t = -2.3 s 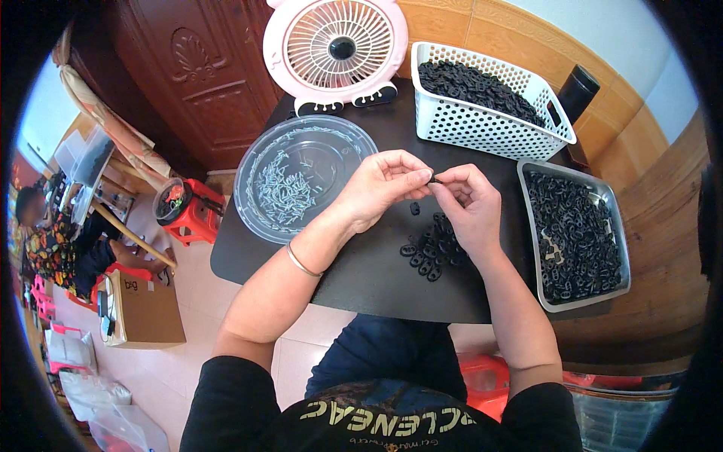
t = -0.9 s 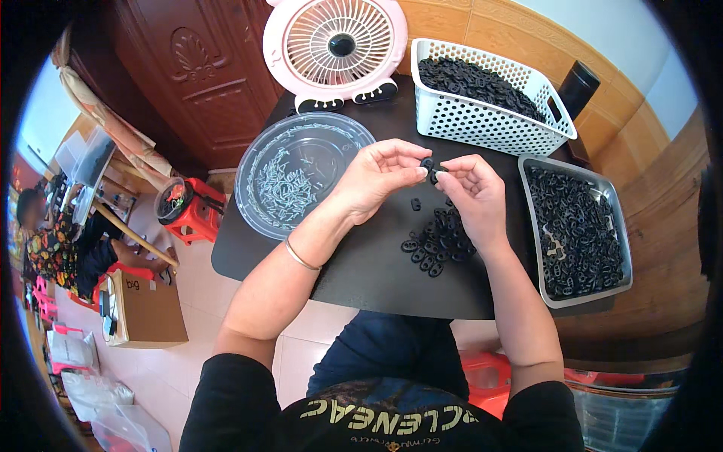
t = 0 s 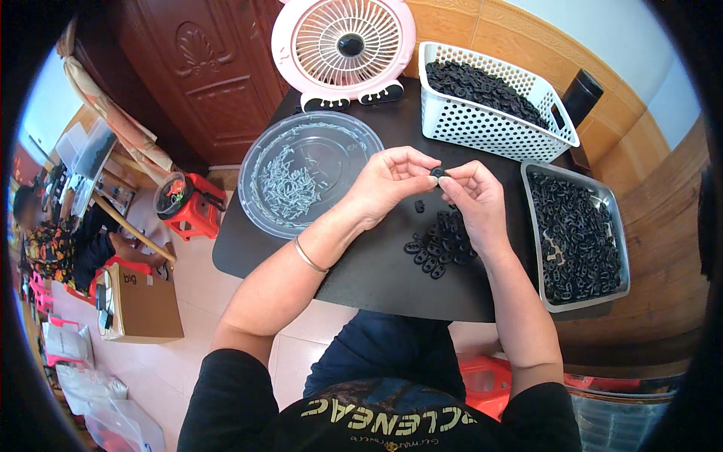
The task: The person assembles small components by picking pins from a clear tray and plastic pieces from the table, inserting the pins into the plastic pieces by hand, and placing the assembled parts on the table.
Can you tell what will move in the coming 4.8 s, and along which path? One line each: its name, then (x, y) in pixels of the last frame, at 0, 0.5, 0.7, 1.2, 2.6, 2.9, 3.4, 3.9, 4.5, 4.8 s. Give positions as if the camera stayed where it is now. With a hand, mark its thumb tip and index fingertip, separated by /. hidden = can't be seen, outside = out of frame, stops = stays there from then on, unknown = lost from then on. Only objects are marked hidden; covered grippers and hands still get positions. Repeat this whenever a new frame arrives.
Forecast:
black oval plastic piece: (419, 207) (419, 207) (419, 207) (419, 207) (419, 207) (419, 207) (419, 207) (430, 189) (444, 166) (447, 158)
left hand: (436, 179)/(439, 162) (436, 182)/(440, 166) (435, 178)/(441, 163) (431, 179)/(434, 157) (347, 124)/(350, 119) (304, 152)/(312, 147) (305, 148)/(308, 146) (423, 142)/(426, 138) (406, 146)/(416, 146) (412, 155)/(426, 156)
right hand: (447, 177)/(452, 175) (446, 180)/(451, 179) (445, 178)/(451, 173) (433, 198)/(432, 173) (663, 82)/(659, 55) (555, 120)/(551, 111) (476, 168)/(476, 163) (426, 201)/(426, 190) (450, 166)/(451, 161) (456, 158)/(456, 149)

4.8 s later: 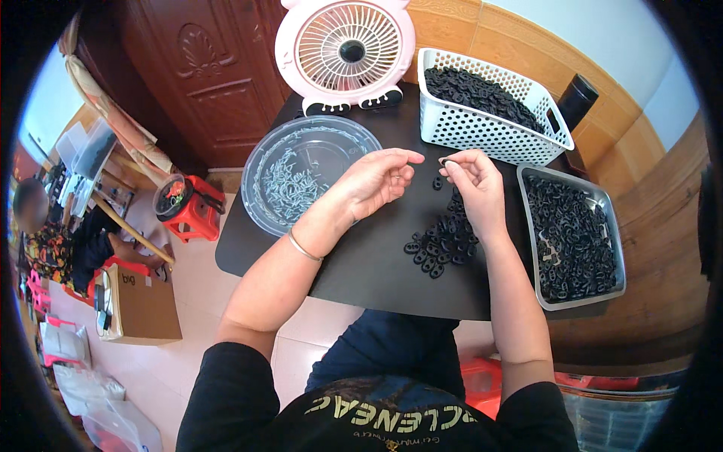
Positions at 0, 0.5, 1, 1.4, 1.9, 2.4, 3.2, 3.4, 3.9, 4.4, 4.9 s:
black oval plastic piece: (444, 163) (446, 163) (447, 167) (455, 160) (446, 165) (435, 171) (434, 166) (435, 169) (434, 171) (462, 153) (466, 152)
small metal pin: hidden hidden hidden (412, 159) (423, 164) (428, 171) (430, 169) (428, 167) (429, 173) (455, 153) (449, 158)
left hand: (410, 159)/(424, 161) (416, 161)/(424, 150) (412, 153)/(422, 158) (409, 150)/(415, 153) (418, 157)/(423, 161) (425, 165)/(427, 171) (429, 163)/(428, 167) (425, 161)/(425, 170) (429, 171)/(428, 171) (427, 165)/(428, 158) (431, 189)/(440, 184)
right hand: (453, 162)/(453, 154) (458, 162)/(455, 152) (456, 161)/(450, 151) (462, 160)/(457, 147) (450, 166)/(445, 157) (442, 173)/(440, 162) (442, 171)/(439, 163) (441, 171)/(439, 162) (441, 174)/(438, 165) (466, 158)/(463, 143) (468, 153)/(468, 146)

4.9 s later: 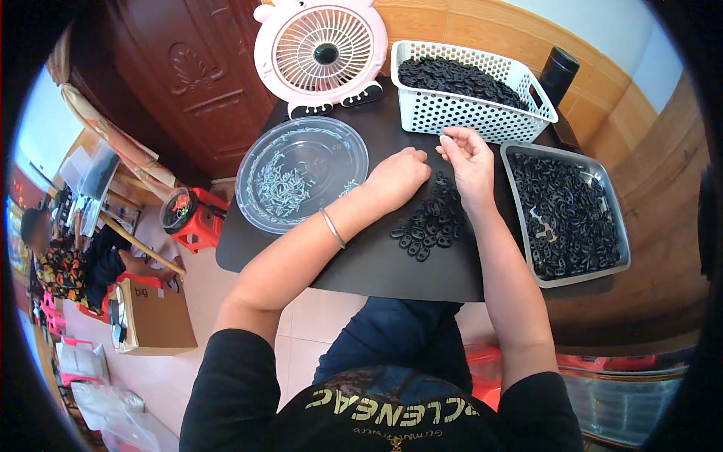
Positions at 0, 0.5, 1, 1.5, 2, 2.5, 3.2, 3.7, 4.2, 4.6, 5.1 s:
black oval plastic piece: (444, 134) (434, 142) (420, 153) (415, 158) (415, 158) (413, 157) (412, 158) (412, 155) (412, 174) stops
black oval plastic piece: (418, 166) (415, 162) (406, 154) (402, 154) (405, 151) (409, 155) (409, 155) (410, 154) (412, 173) stops
small metal pin: (428, 142) (422, 148) (416, 153) (410, 156) hidden hidden hidden hidden hidden hidden hidden
left hand: (417, 176)/(427, 170) (413, 169)/(415, 163) (399, 150)/(402, 139) (400, 153)/(402, 143) (401, 152)/(407, 139) (405, 157)/(410, 142) (406, 159)/(411, 143) (404, 155)/(411, 143) (404, 166)/(407, 145) stops
right hand: (448, 136)/(448, 129) (438, 143)/(438, 135) (425, 154)/(425, 144) (425, 155)/(423, 145) (424, 155)/(423, 146) (422, 159)/(423, 151) (422, 158)/(424, 153) (417, 159)/(420, 152) (408, 183)/(406, 161) (407, 184)/(407, 166) (408, 183)/(405, 160)

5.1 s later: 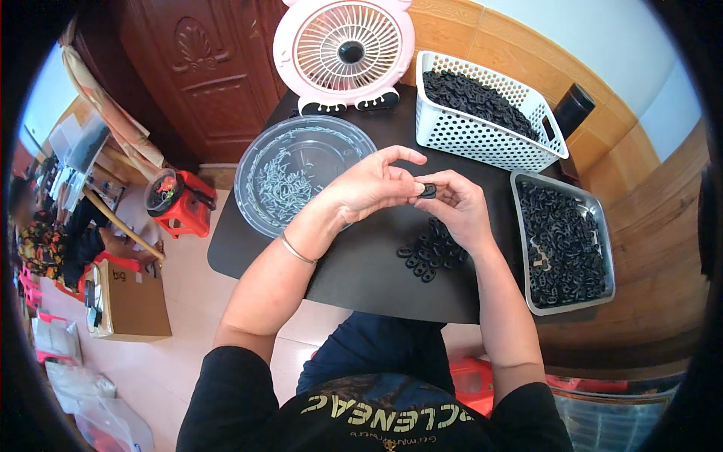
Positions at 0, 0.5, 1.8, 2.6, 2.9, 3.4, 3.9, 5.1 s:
black oval plastic piece: (428, 191) (435, 186) (508, 82) hidden hidden hidden hidden hidden
black oval plastic piece: (428, 190) (435, 185) (508, 81) hidden hidden hidden hidden hidden
left hand: (424, 183)/(426, 160) (427, 181)/(430, 156) (421, 159)/(422, 147) (319, 145)/(329, 137) (305, 159)/(312, 156) (313, 155)/(316, 149) (310, 157)/(312, 153) (425, 172)/(426, 166)
right hand: (422, 200)/(422, 177) (430, 197)/(427, 173) (495, 88)/(507, 78) (454, 183)/(454, 173) stops

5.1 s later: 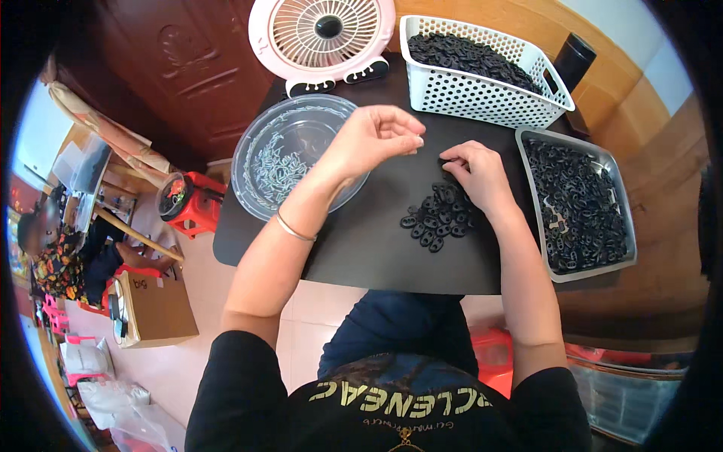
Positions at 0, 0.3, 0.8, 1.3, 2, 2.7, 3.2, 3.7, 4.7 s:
black oval plastic piece: (443, 164) (440, 159) (438, 157) (442, 161) (439, 158) (435, 154) stops
left hand: (420, 138)/(420, 132) (419, 148)/(425, 141) (422, 154)/(428, 143) (424, 161)/(424, 155) (423, 159)/(421, 153) stops
right hand: (455, 162)/(453, 150) (448, 164)/(447, 146) (448, 162)/(438, 140) (454, 160)/(440, 141) (444, 156)/(440, 151) (443, 159)/(438, 147) (440, 157)/(440, 150) stops

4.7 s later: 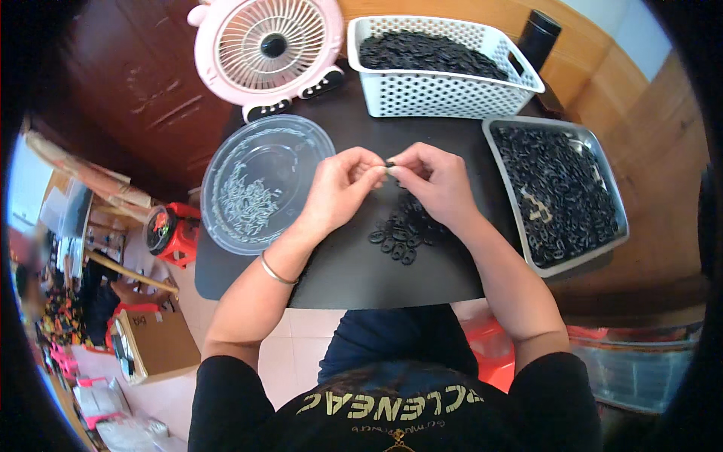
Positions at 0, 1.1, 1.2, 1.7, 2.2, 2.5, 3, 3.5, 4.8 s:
black oval plastic piece: (391, 164) (391, 160) (395, 156) (420, 140) (422, 136) (420, 138) (412, 147) (397, 160) (399, 161)
small metal pin: (386, 168) (388, 164) (390, 159) (411, 143) (413, 138) (411, 141) (406, 150) (392, 162) hidden
left hand: (385, 166)/(384, 168) (388, 161)/(386, 166) (389, 157)/(388, 161) (400, 189)/(408, 179) (401, 188)/(425, 178) (389, 193)/(404, 185) (383, 173)/(392, 162) (381, 160)/(383, 143) (384, 161)/(384, 146)
right hand: (400, 166)/(400, 161) (400, 163)/(398, 158) (402, 159)/(400, 152) (426, 142)/(420, 133) (427, 138)/(422, 128) (426, 139)/(421, 130) (417, 147)/(417, 138) (405, 163)/(401, 154) (403, 165)/(403, 154)

